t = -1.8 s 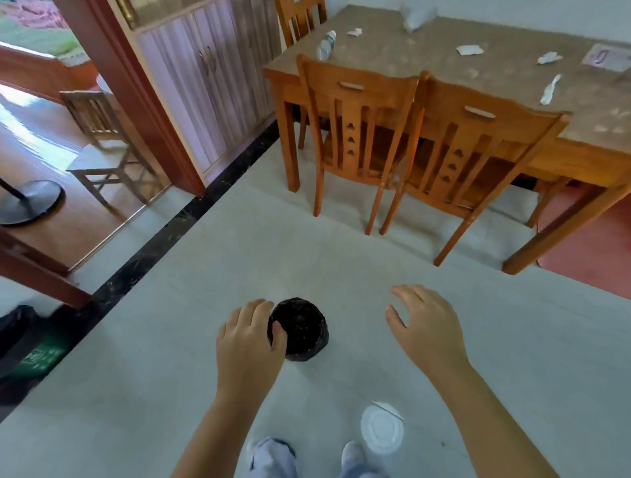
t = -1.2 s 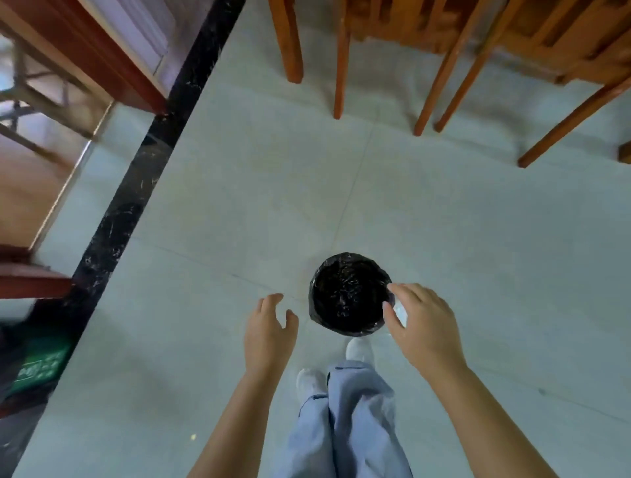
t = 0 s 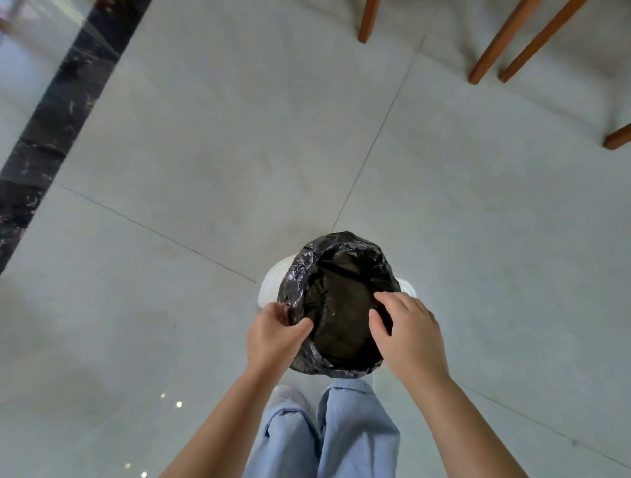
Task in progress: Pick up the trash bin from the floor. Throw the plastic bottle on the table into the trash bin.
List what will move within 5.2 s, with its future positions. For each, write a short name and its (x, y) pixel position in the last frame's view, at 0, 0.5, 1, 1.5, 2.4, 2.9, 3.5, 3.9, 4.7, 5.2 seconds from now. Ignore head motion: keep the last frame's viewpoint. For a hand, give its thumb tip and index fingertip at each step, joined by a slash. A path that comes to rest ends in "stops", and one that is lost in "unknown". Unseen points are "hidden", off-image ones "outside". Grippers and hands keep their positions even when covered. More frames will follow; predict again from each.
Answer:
small trash bin with black liner: (333, 304) (282, 189) hidden hidden hidden hidden hidden hidden hidden hidden

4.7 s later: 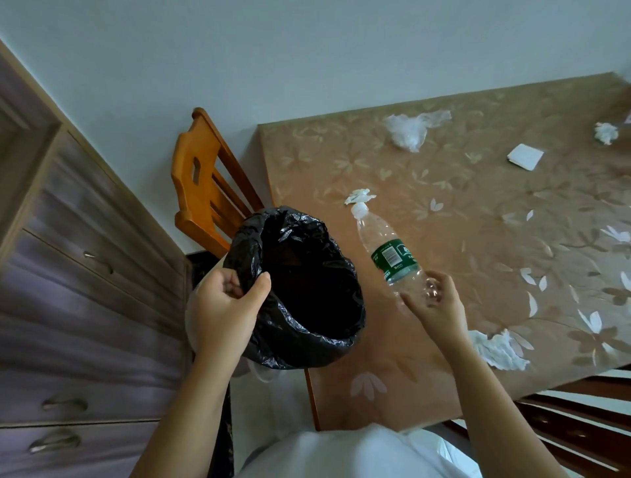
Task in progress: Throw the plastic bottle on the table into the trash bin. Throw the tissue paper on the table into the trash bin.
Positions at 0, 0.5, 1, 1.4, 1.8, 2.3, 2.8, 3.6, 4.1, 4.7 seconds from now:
small trash bin with black liner: (292, 289) (303, 279) (333, 279) (336, 274) (403, 266) (436, 262) (431, 266) (391, 267) (375, 277) (294, 258)
clear plastic bottle with green label: (393, 258) (355, 265) (342, 274) (348, 272) (408, 274) (427, 274) (424, 278) (397, 275) (386, 283) (315, 259)
large crumpled white tissue: (499, 350) (499, 350) (499, 350) (499, 350) (499, 350) (479, 346) (463, 349) (501, 270) (375, 240) (280, 286)
left hand: (264, 274)/(242, 290) (272, 254)/(249, 264) (296, 258)/(278, 269) (297, 254)/(280, 272) (376, 244)/(350, 259) (408, 244)/(391, 253) (401, 248)/(382, 258) (362, 241)/(339, 253) (336, 248)/(320, 259) (248, 247)/(240, 257)
right hand: (398, 295)/(421, 272) (400, 300)/(410, 270) (368, 283)/(381, 252) (399, 282)/(406, 258) (508, 322)/(514, 308) (490, 349)/(497, 333) (473, 358)/(478, 347) (506, 288)/(519, 283) (391, 245)/(395, 223) (390, 229)/(394, 211)

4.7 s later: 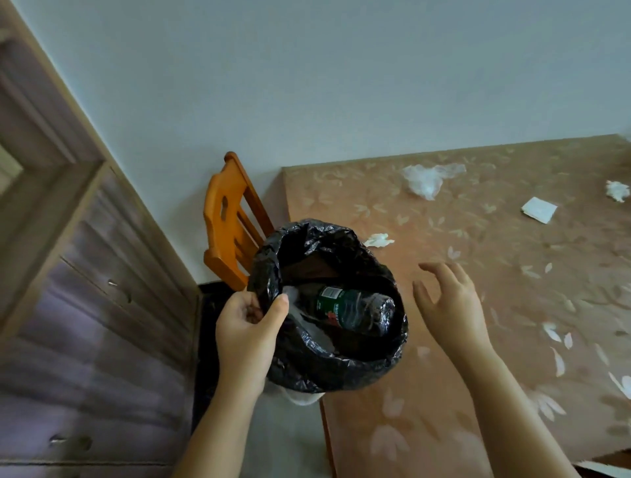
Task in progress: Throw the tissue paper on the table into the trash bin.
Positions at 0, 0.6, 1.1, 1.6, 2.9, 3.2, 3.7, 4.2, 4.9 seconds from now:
small trash bin with black liner: (327, 307) (260, 264) (297, 191) (297, 153) (301, 150) (299, 151) (286, 149) (318, 127) (359, 124)
clear plastic bottle with green label: (341, 306) (264, 279) (297, 204) (300, 164) (306, 159) (302, 161) (289, 157) (322, 135) (367, 129)
small crumpled white tissue: (378, 240) (378, 240) (378, 240) (378, 240) (369, 191) (335, 160) hidden hidden hidden
left hand: (285, 294)/(276, 303) (232, 252)/(233, 250) (272, 176)/(264, 181) (286, 144)/(277, 149) (288, 141)/(280, 144) (287, 141)/(278, 144) (275, 137)/(266, 143) (308, 112)/(301, 123) (348, 115)/(339, 120)
right hand: (416, 281)/(420, 264) (346, 304)/(363, 290) (368, 234)/(378, 224) (368, 230)/(377, 225) (378, 193)/(377, 189) (344, 162)/(342, 156) (325, 167)/(331, 161) (382, 174)/(387, 170) (410, 172)/(413, 168)

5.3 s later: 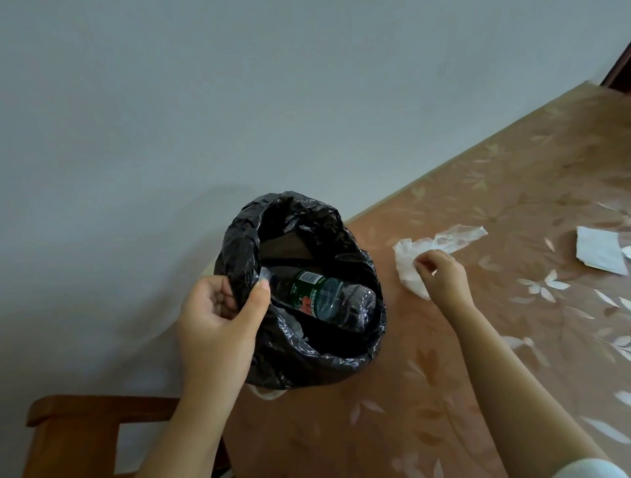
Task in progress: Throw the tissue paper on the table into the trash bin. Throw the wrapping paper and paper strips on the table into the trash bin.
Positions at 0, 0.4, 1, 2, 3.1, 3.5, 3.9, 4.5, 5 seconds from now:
small trash bin with black liner: (300, 291) (301, 317) outside hidden hidden hidden hidden hidden hidden
clear plastic bottle with green label: (322, 298) (329, 326) outside hidden hidden hidden hidden hidden hidden
crumpled translucent plastic bag: (422, 258) (456, 269) (278, 464) hidden hidden hidden hidden hidden hidden
left hand: (261, 284)/(245, 295) (250, 303)/(234, 313) (134, 456)/(127, 461) unknown
right hand: (419, 266)/(416, 268) (449, 245)/(442, 244) (306, 353)/(264, 402) unknown

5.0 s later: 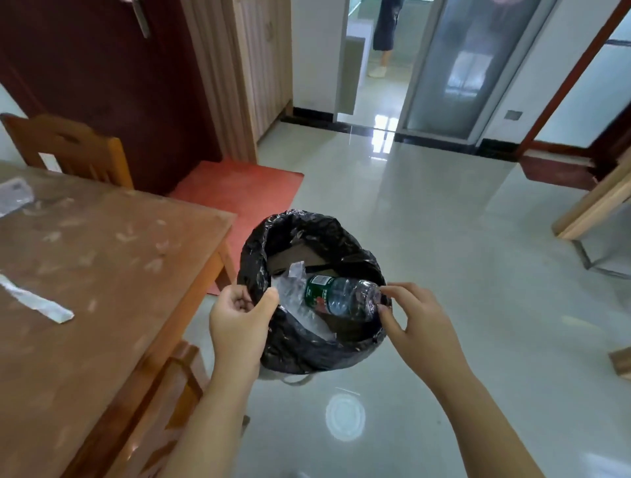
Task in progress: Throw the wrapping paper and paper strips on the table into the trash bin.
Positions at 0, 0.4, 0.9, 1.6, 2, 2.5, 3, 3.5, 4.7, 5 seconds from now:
small trash bin with black liner: (312, 295) (248, 198) (198, 133) (96, 93) (80, 82) (32, 111) outside outside outside outside
clear plastic bottle with green label: (336, 296) (263, 195) (213, 130) (108, 90) (85, 79) (37, 109) outside outside outside outside
crumpled translucent plastic bag: (296, 301) (234, 201) (189, 137) (88, 94) (79, 83) (30, 112) outside (13, 116) (11, 114) (23, 110)
clear wrapper with pink print: (14, 195) (14, 195) (14, 195) (14, 195) (14, 195) (14, 195) (14, 195) outside outside outside
left hand: (272, 290)/(252, 306) (216, 197)/(209, 213) (167, 133)/(164, 151) (76, 97)/(85, 103) (73, 82)/(87, 89) (19, 109)/(39, 116) outside/(8, 132) outside/(25, 127) outside/(10, 112) (9, 103)/(35, 111)
right hand: (381, 307)/(380, 293) (310, 197)/(307, 190) (253, 134)/(244, 127) (149, 95)/(139, 93) (108, 86)/(96, 85) (40, 114)/(26, 116) (9, 168)/outside (14, 184)/(9, 184) outside outside

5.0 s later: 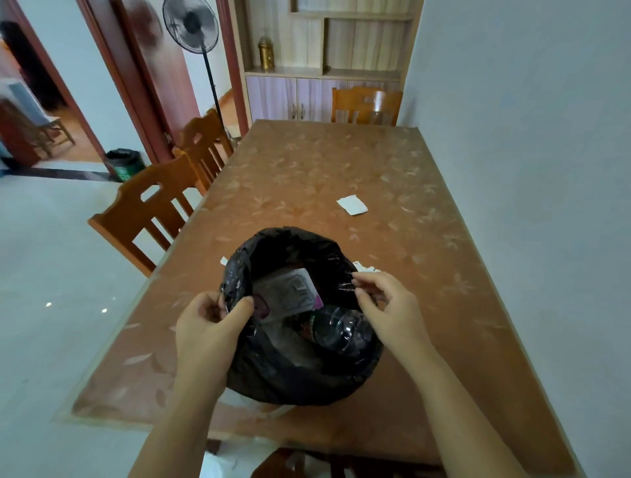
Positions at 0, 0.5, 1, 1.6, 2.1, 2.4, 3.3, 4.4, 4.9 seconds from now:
small trash bin with black liner: (301, 317) (121, 339) outside (120, 232) (172, 199) (177, 203) (119, 239) (137, 242) (201, 218)
clear plastic bottle with green label: (333, 329) (167, 333) (17, 319) (141, 239) (191, 206) (197, 211) (139, 251) (157, 255) (217, 231)
crumpled translucent plastic bag: (287, 344) (125, 367) outside (112, 253) (166, 215) (171, 219) hidden hidden hidden
clear wrapper with pink print: (285, 295) (99, 322) outside (109, 216) (163, 186) (169, 190) (112, 215) (133, 222) (198, 201)
long white paper strip: (224, 261) (224, 261) (224, 261) (224, 261) (282, 273) (281, 269) (159, 241) (172, 244) (229, 225)
left hand: (251, 297)/(229, 314) (49, 343)/(40, 366) outside (83, 219)/(68, 236) (145, 188)/(131, 199) (150, 191)/(136, 202) (91, 218)/(77, 231) (114, 219)/(104, 234) (184, 200)/(168, 211)
right hand: (357, 291)/(349, 273) (274, 309)/(272, 298) (180, 309)/(184, 299) (266, 280)/(271, 273) (296, 280)/(299, 277) (295, 286)/(295, 286) (206, 266)/(194, 261) (209, 256)/(201, 242) (316, 272)/(322, 264)

